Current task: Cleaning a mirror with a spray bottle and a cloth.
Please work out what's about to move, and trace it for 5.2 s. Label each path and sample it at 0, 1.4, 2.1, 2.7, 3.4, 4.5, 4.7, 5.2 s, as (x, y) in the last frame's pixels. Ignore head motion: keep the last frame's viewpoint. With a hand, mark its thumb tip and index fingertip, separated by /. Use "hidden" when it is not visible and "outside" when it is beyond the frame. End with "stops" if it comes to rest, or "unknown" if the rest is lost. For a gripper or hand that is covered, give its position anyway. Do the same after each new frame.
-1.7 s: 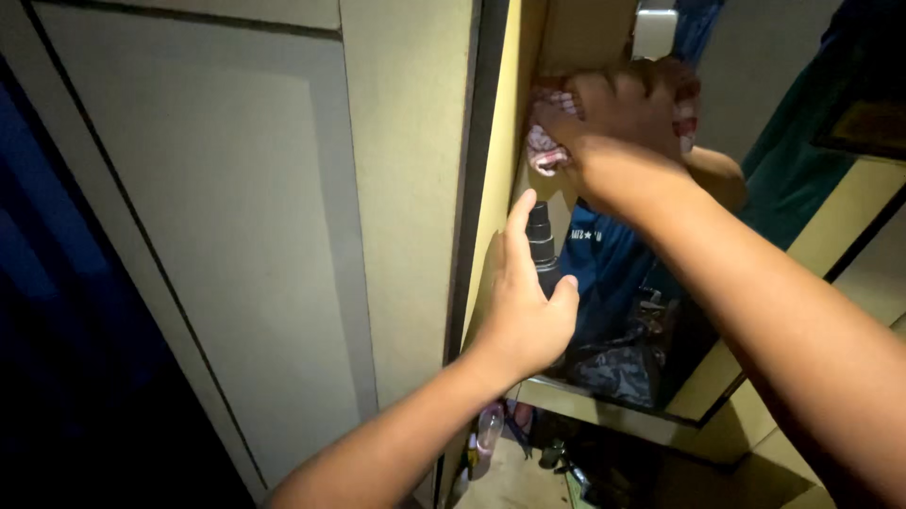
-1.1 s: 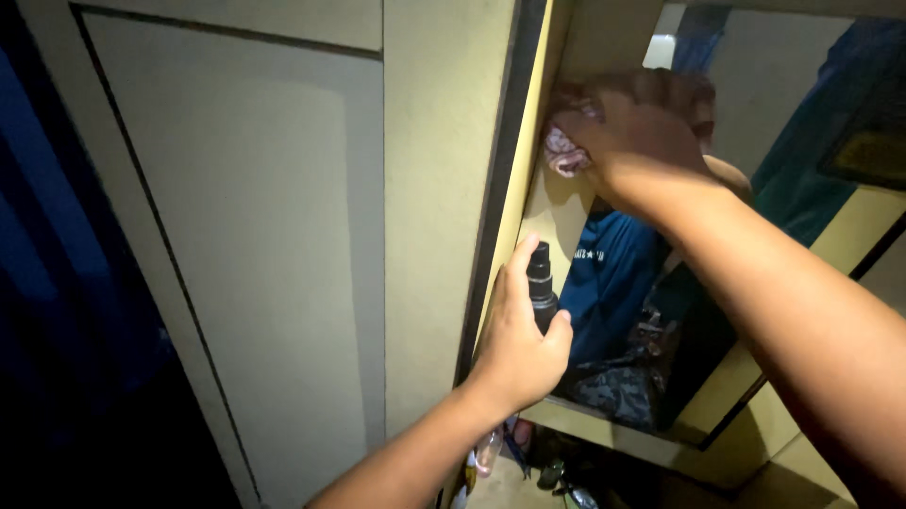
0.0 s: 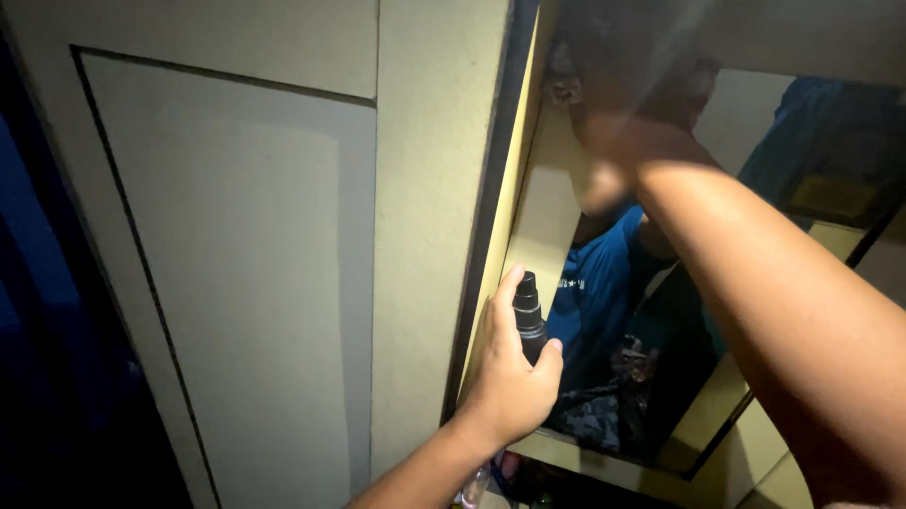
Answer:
black spray bottle: (532, 344) (538, 346) (542, 342) (550, 343) (551, 343) (544, 344) (542, 345) (536, 345)
red and white checkered cloth: (616, 78) (641, 79) (651, 36) (753, 40) outside (795, 34) (734, 15) (642, 38)
left hand: (553, 344)/(514, 264) (560, 344)/(519, 266) (563, 342)/(523, 262) (570, 343)/(531, 260) (576, 345)/(534, 262) (567, 345)/(529, 263) (565, 349)/(527, 265) (559, 347)/(524, 266)
right hand: (597, 84)/(605, 81) (611, 120)/(614, 117) (621, 35)/(628, 14) (705, 58)/(742, 9) outside (738, 24)/(744, 21) (698, 24)/(708, 16) (598, 29)/(611, 15)

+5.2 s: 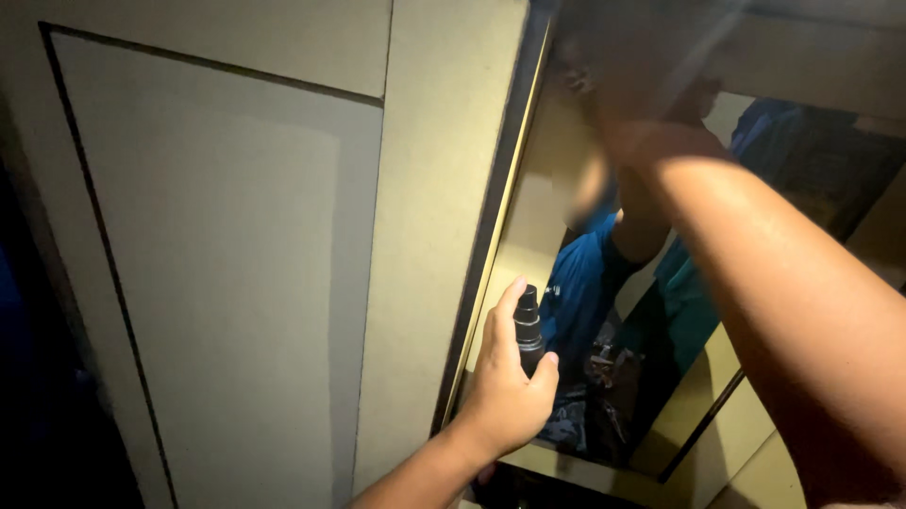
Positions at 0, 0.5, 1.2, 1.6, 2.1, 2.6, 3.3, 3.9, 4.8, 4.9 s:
black spray bottle: (529, 355) (527, 354) (528, 356) (533, 358) (539, 350) (542, 344) (543, 351) (551, 355) (533, 378) (530, 379)
red and white checkered cloth: (627, 71) (599, 130) (591, 149) (617, 85) (672, 36) (802, 53) outside (823, 55) (593, 167) (585, 188)
left hand: (552, 358)/(520, 279) (546, 355)/(512, 280) (546, 358)/(514, 282) (554, 360)/(521, 281) (558, 351)/(524, 271) (561, 346)/(528, 267) (567, 354)/(530, 275) (570, 357)/(537, 278) (551, 379)/(519, 301) (549, 376)/(515, 300)
right hand: (588, 60)/(599, 47) (561, 161)/(568, 142) (558, 184)/(559, 161) (591, 64)/(611, 39) (644, 23)/outside (723, 78)/(768, 24) outside (755, 59)/(766, 6) (564, 199)/(551, 169) (556, 192)/(539, 162)

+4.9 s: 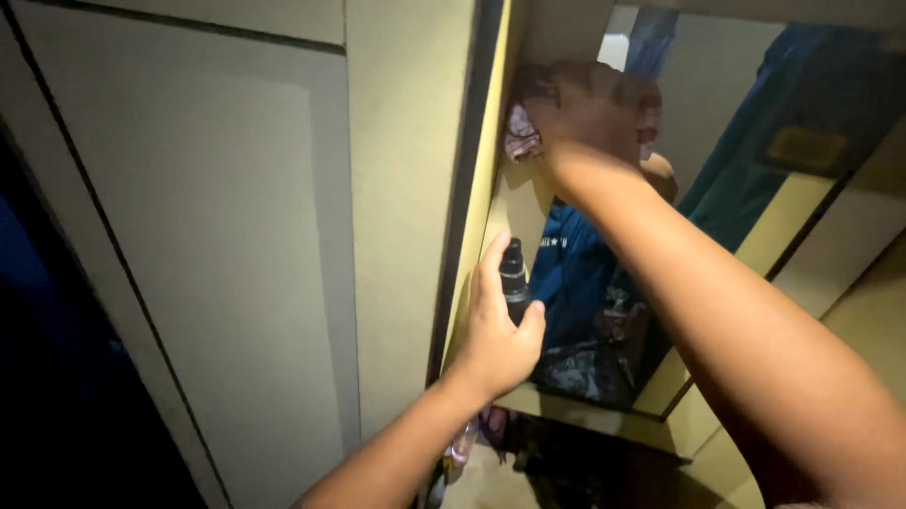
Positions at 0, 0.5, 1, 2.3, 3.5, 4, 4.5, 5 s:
black spray bottle: (517, 307) (506, 325) (499, 353) outside outside (514, 474) (581, 457) (543, 466)
red and white checkered cloth: (573, 116) (568, 149) (554, 197) (552, 484) outside outside outside (644, 504)
left hand: (536, 305)/(501, 232) (523, 321)/(484, 252) (518, 353)/(478, 286) outside/(453, 450) outside (527, 471)/(510, 424) (594, 456)/(589, 410) (560, 464)/(544, 415)
right hand: (544, 122)/(525, 91) (539, 160)/(517, 132) (524, 218)/(509, 191) (547, 476)/(538, 452) outside outside outside (650, 500)/(666, 483)

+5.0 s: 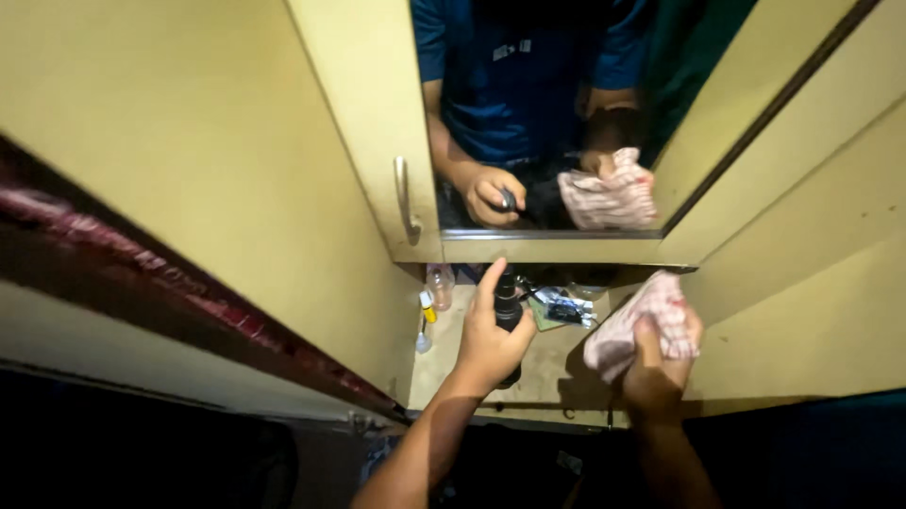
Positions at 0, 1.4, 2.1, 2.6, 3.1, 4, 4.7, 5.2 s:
black spray bottle: (508, 320) (441, 354) (454, 352) (449, 356) (437, 361) (456, 363) (453, 350) (450, 354)
red and white checkered cloth: (640, 325) (479, 273) (632, 271) (559, 270) (446, 267) (539, 273) (645, 269) (634, 274)
left hand: (530, 311)/(502, 259) (463, 344)/(422, 302) (475, 345)/(433, 301) (469, 348)/(429, 307) (458, 356)/(415, 316) (478, 355)/(437, 311) (476, 342)/(434, 297) (473, 346)/(429, 301)
right hand: (647, 321)/(669, 296) (491, 295)/(472, 264) (628, 273)/(640, 249) (552, 281)/(558, 254) (456, 287)/(437, 255) (538, 283)/(538, 254) (638, 273)/(661, 248) (628, 277)/(652, 253)

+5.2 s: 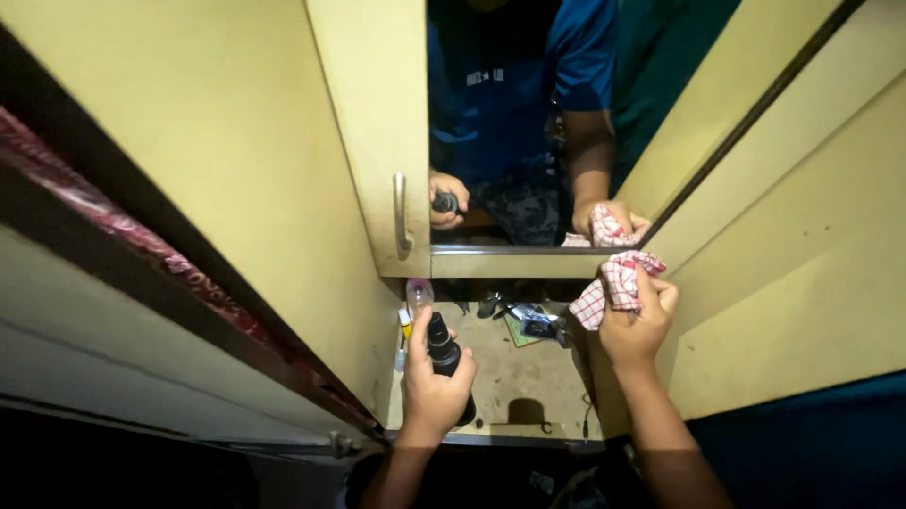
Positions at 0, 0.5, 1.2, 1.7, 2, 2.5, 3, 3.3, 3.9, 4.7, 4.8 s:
black spray bottle: (446, 361) (440, 366) (433, 364) (435, 365) (436, 362) (447, 367) (463, 371) (465, 374) (447, 371) stops
red and white checkered cloth: (617, 284) (524, 281) (454, 279) (450, 274) (458, 285) (521, 288) (602, 293) (618, 291) (531, 278) (542, 284) (535, 286)
left hand: (468, 352)/(426, 308) (461, 360)/(420, 316) (456, 359)/(415, 316) (456, 358)/(416, 316) (459, 358)/(417, 315) (468, 359)/(430, 317) (486, 366)/(448, 319) (486, 367)/(450, 322) (467, 365)/(432, 322) stops
right hand: (611, 287)/(633, 265) (519, 288)/(525, 263) (461, 297)/(450, 267) (457, 297)/(442, 263) (467, 304)/(451, 274) (520, 303)/(515, 276) (601, 293)/(613, 272) (618, 296)/(630, 271) (523, 289)/(529, 261) (540, 286)/(549, 262) (533, 290)/(538, 263)

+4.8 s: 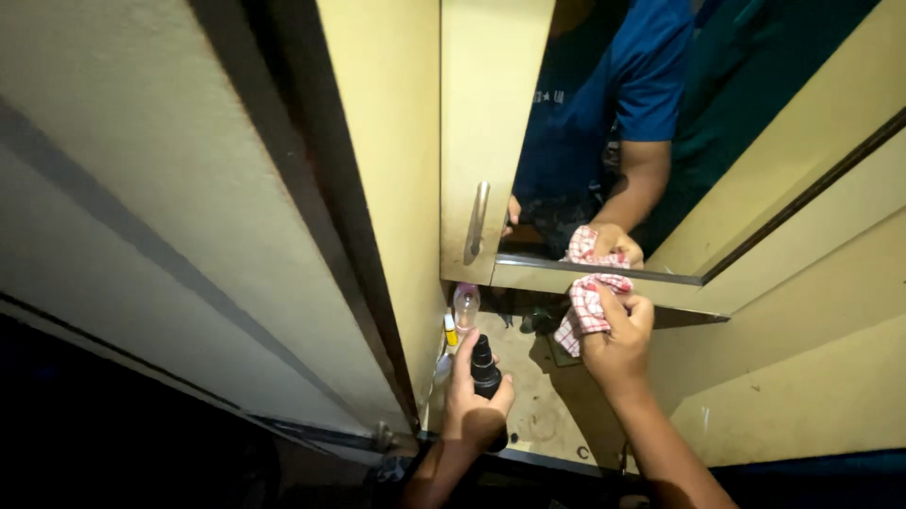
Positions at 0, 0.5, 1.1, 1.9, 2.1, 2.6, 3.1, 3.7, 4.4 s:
black spray bottle: (487, 382) (476, 384) (475, 386) (501, 394) (504, 394) (500, 397) stops
red and white checkered cloth: (590, 307) (499, 292) (540, 297) (680, 321) (676, 325) (611, 326) (657, 319) (679, 316) (611, 309)
left hand: (508, 378)/(476, 330) (497, 383)/(463, 336) (496, 382)/(463, 335) (523, 393)/(491, 341) (526, 393)/(494, 341) (523, 397)/(490, 345) stops
right hand: (587, 311)/(596, 284) (505, 313)/(498, 276) (546, 310)/(542, 276) (686, 328)/(697, 300) (676, 329)/(690, 304) (617, 334)/(622, 303) (662, 324)/(673, 297) (678, 318)/(698, 293) (607, 312)/(618, 286)

